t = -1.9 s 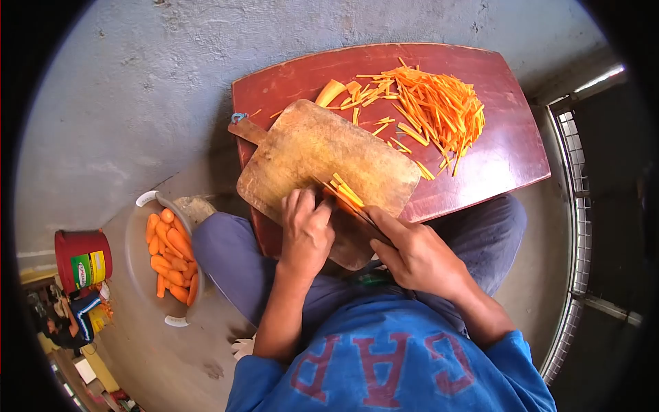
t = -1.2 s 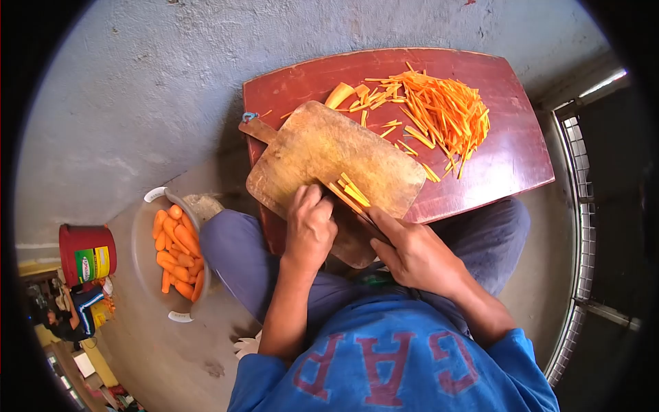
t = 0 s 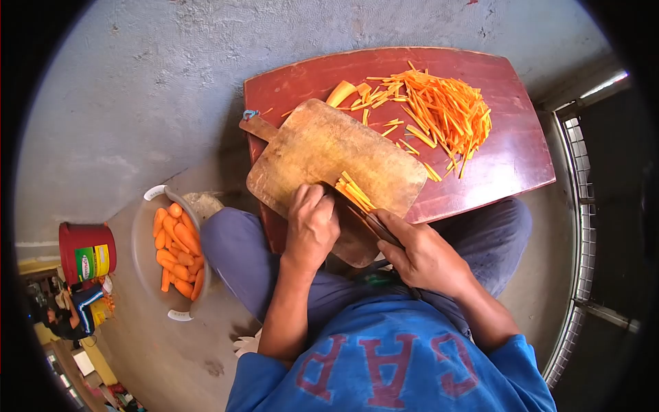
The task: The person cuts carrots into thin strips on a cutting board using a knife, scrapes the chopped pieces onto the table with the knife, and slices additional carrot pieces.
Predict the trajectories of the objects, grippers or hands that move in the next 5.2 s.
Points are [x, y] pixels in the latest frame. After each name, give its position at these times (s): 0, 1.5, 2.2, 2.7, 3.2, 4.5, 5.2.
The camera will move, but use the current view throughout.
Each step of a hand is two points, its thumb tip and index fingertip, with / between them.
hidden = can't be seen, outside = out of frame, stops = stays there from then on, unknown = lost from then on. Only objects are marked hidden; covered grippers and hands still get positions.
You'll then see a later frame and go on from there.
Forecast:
kitchen knife: [362, 216] [384, 210] [383, 208] [379, 213] [367, 207] [362, 205] [363, 213]
stack of carrot slices: hidden [328, 210] [352, 201] [347, 199] [345, 200] [342, 200] [341, 205]
left hand: [328, 208]/[330, 206] [334, 225]/[321, 195] [355, 216]/[350, 191] [359, 212]/[355, 189] [342, 216]/[348, 196] [348, 214]/[348, 201] [343, 216]/[345, 207]
right hand: [384, 248]/[376, 214] [406, 246]/[401, 209] [399, 243]/[396, 204] [395, 255]/[391, 216] [382, 247]/[380, 210] [378, 244]/[374, 213] [380, 250]/[378, 216]

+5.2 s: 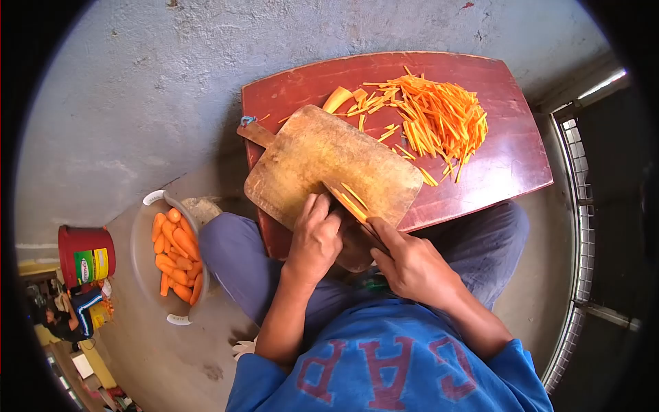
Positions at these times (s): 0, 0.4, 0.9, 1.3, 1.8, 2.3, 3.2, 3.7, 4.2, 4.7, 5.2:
kitchen knife: [358, 218] [356, 215] [349, 212] [348, 218] [354, 222] [373, 223] [425, 154] [445, 170] [451, 158] [446, 158] [431, 135]
thick tapered carrot chunk: [337, 99] [337, 99] [337, 99] [337, 99] [337, 99] [337, 99] [337, 99] [337, 99] [342, 95] [334, 91] [342, 179]
left hand: [340, 221]/[341, 212] [336, 221]/[346, 211] [340, 222]/[342, 217] [331, 229]/[332, 228] [330, 229]/[330, 232] [330, 214]/[328, 216] [348, 195]/[343, 189] [418, 127]/[412, 111] [357, 99]/[349, 85] [338, 96]/[331, 75] [354, 188]/[341, 160]
right hand: [376, 255]/[373, 221] [374, 254]/[368, 219] [365, 249]/[361, 215] [361, 253]/[361, 226] [371, 262]/[367, 228] [386, 259]/[384, 225] [436, 191]/[439, 159] [445, 211]/[441, 175] [457, 198]/[459, 164] [456, 197]/[455, 165] [440, 159]/[436, 144]

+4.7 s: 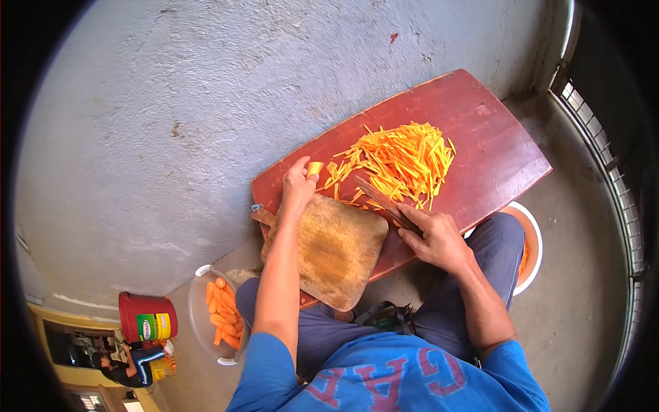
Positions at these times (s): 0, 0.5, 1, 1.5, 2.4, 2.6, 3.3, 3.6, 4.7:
kitchen knife: [387, 204] [373, 188] [385, 194] [358, 189] [359, 195] [364, 195] [366, 242] [362, 255] [374, 227]
thick tapered carrot chunk: [313, 170] [325, 240] stops
small flat carrot piece: [333, 168] [333, 168] [332, 166] [310, 174] [364, 257] [365, 259] [349, 251] [340, 242] hidden
left hand: [315, 174]/[306, 158] [333, 246]/[321, 227] [335, 169]/[328, 159] [310, 175]/[310, 171] [362, 262]/[363, 249] [365, 265]/[364, 252] [351, 260]/[351, 252] [350, 255]/[350, 249] [346, 254]/[345, 249]
right hand: [405, 234]/[400, 206] [385, 205]/[383, 193] [395, 215]/[391, 195] [369, 198]/[363, 189] [368, 194]/[362, 191] [370, 195]/[366, 193] [382, 264]/[382, 239] [377, 278]/[379, 254] [391, 251]/[392, 229]

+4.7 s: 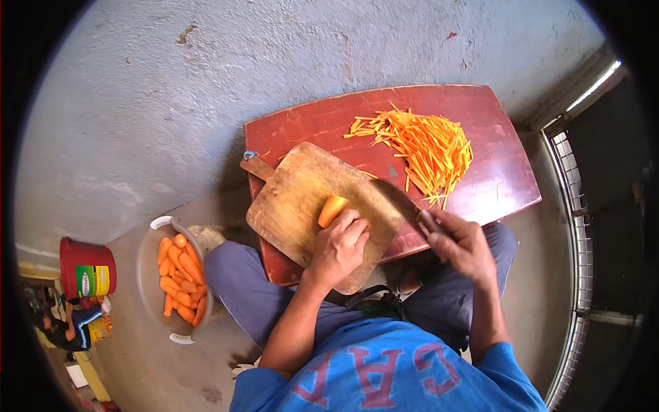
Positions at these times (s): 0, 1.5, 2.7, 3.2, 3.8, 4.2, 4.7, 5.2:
kitchen knife: [410, 209] [379, 244] [379, 250] [388, 249] [425, 174] [429, 183] [436, 182] [423, 197]
left hand: [367, 232]/[367, 226] [347, 238]/[353, 233] [345, 239]/[347, 237] [346, 229]/[348, 226] [354, 219]/[352, 211] [411, 154]/[406, 131] [363, 169]/[354, 148] [343, 219]/[337, 193]
right hand: [428, 238]/[425, 215] [391, 277]/[392, 247] [395, 285]/[393, 259] [404, 286]/[403, 264] [436, 203]/[438, 178] [435, 218]/[435, 194] [444, 218]/[447, 187] [438, 208]/[428, 191]

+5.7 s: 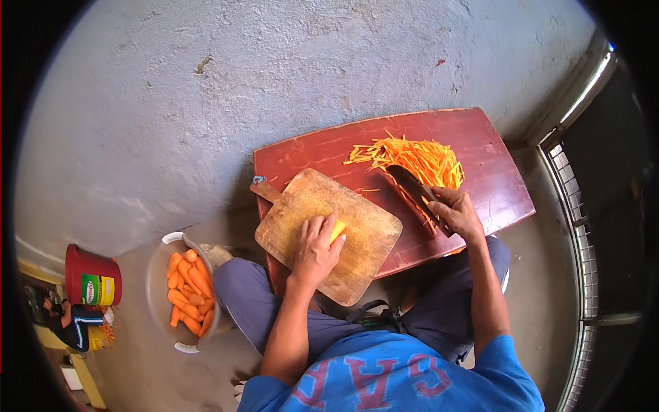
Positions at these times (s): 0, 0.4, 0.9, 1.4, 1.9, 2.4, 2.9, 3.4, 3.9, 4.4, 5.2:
kitchen knife: [418, 196] [414, 191] [396, 217] [389, 219] [399, 209] [365, 244] [367, 234] [368, 241] [357, 229] [364, 232] [343, 224]
left hand: [342, 238]/[335, 214] [339, 238]/[331, 218] [341, 246]/[336, 224] [334, 248]/[328, 222] [322, 240]/[323, 220] [333, 240]/[325, 224] [336, 237]/[337, 226] [335, 235]/[338, 222] stops
right hand: [429, 202]/[422, 189] [425, 201]/[419, 186] [407, 239]/[408, 218] [408, 234]/[401, 220] [417, 221]/[410, 209] [378, 274]/[379, 246] [385, 268]/[383, 234] [392, 280]/[385, 235] [374, 260]/[368, 223] [386, 268]/[379, 227] [358, 245]/[352, 216]

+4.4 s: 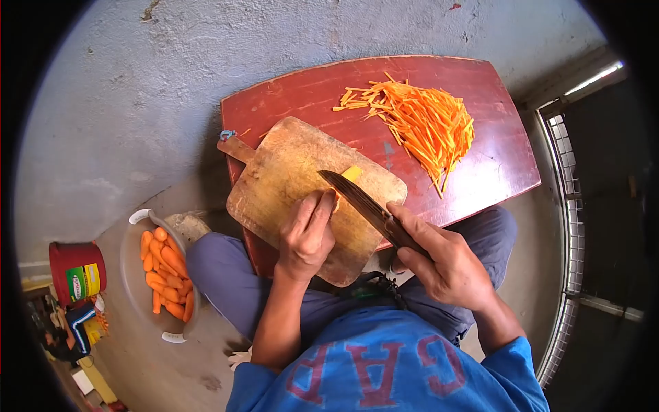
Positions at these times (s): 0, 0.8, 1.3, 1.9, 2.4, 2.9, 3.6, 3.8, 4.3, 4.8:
kitchen knife: [371, 209] [339, 194] [357, 199] [339, 197] [353, 197] [345, 195] [323, 194] [338, 195] [340, 193] [332, 202]
right hand: [399, 258]/[391, 204] [360, 223]/[350, 183] [388, 240]/[377, 188] [360, 225]/[353, 184] [386, 240]/[376, 193] [376, 235]/[365, 189] [347, 214]/[334, 176] [364, 221]/[354, 179] [367, 227]/[358, 179] [353, 231]/[343, 193]

